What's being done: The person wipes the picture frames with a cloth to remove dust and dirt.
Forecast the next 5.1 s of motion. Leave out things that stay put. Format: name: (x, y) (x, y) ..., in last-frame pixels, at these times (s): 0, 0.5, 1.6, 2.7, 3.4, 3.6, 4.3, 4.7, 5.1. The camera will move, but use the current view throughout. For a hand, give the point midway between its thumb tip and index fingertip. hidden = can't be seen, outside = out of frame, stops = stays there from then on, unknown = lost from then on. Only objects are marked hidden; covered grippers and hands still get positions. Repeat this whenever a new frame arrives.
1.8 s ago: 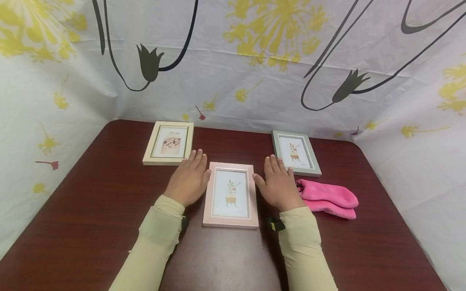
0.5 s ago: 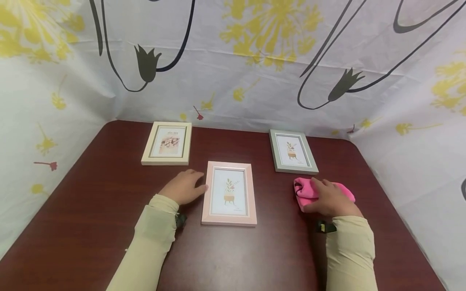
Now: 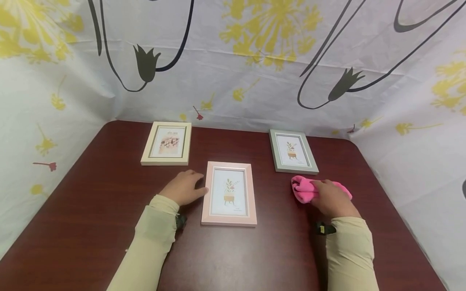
pink cleaning cloth: (320, 191) (307, 174) (247, 169) (245, 192) (243, 190) (244, 179) (244, 189) (245, 206) (245, 180)
right hand: (315, 192) (315, 172) (255, 167) (253, 195) (252, 192) (252, 182) (253, 191) (253, 208) (253, 182)

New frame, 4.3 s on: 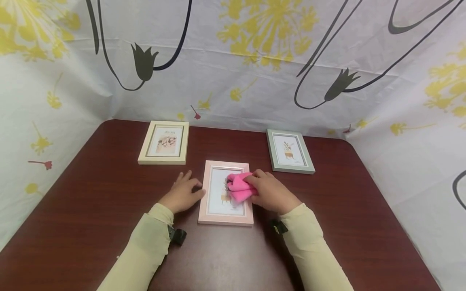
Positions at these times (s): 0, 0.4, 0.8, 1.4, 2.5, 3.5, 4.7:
pink cleaning cloth: (242, 188) (243, 205) (242, 179) (242, 186) (243, 177) (231, 165) (234, 166)
right hand: (250, 189) (251, 207) (251, 181) (251, 188) (252, 180) (237, 169) (240, 168)

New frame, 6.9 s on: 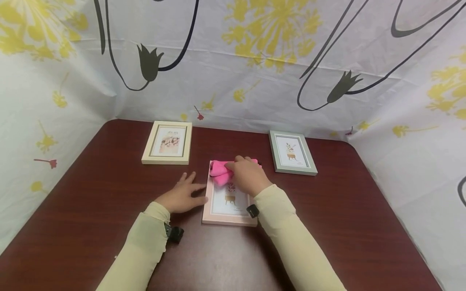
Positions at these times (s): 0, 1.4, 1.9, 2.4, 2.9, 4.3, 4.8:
pink cleaning cloth: (225, 171) (228, 205) (233, 207) (228, 205) (236, 207) (244, 203) (243, 202)
left hand: (211, 192) (216, 183) (215, 183) (214, 187) (215, 187) (215, 188) (216, 195)
right hand: (233, 171) (237, 206) (245, 208) (238, 206) (248, 209) (257, 205) (255, 206)

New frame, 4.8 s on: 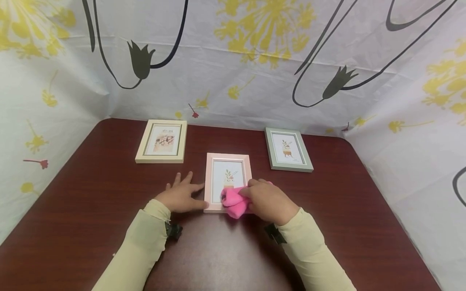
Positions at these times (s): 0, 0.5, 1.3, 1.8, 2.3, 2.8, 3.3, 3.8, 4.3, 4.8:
pink cleaning cloth: (237, 200) (227, 178) (209, 174) (209, 161) (207, 188) (208, 163) (207, 174) (208, 184) (211, 158) (253, 159)
right hand: (249, 204) (238, 181) (220, 175) (220, 165) (219, 191) (219, 167) (221, 178) (220, 186) (222, 161) (262, 161)

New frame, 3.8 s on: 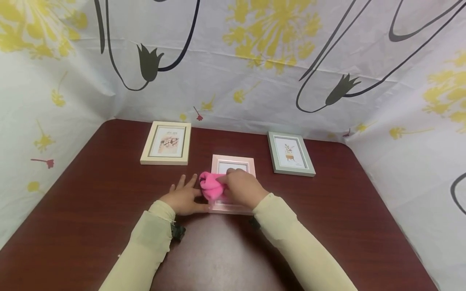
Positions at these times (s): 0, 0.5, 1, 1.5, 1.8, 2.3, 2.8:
pink cleaning cloth: (213, 186) (216, 160) (258, 162) (279, 184) stops
pink picture frame: (234, 184) (234, 184) (234, 184) (234, 184) (235, 185) (222, 193) (209, 202)
right hand: (225, 188) (227, 164) (267, 164) (289, 187) (293, 187) stops

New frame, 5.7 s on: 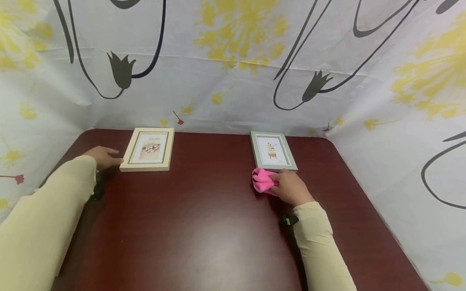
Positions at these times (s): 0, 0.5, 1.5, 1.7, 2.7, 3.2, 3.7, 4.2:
pink cleaning cloth: (265, 180) (265, 181) (265, 181) (265, 181) (263, 182) (236, 170) (232, 179) (234, 207)
cream picture frame: (149, 149) (153, 150) (215, 201) stops
left hand: (124, 156) (131, 160) (188, 217) (195, 218) (198, 206) (196, 209) (195, 214) (194, 213)
right hand: (275, 183) (275, 183) (274, 182) (273, 183) (274, 183) (247, 171) (243, 181) (245, 207)

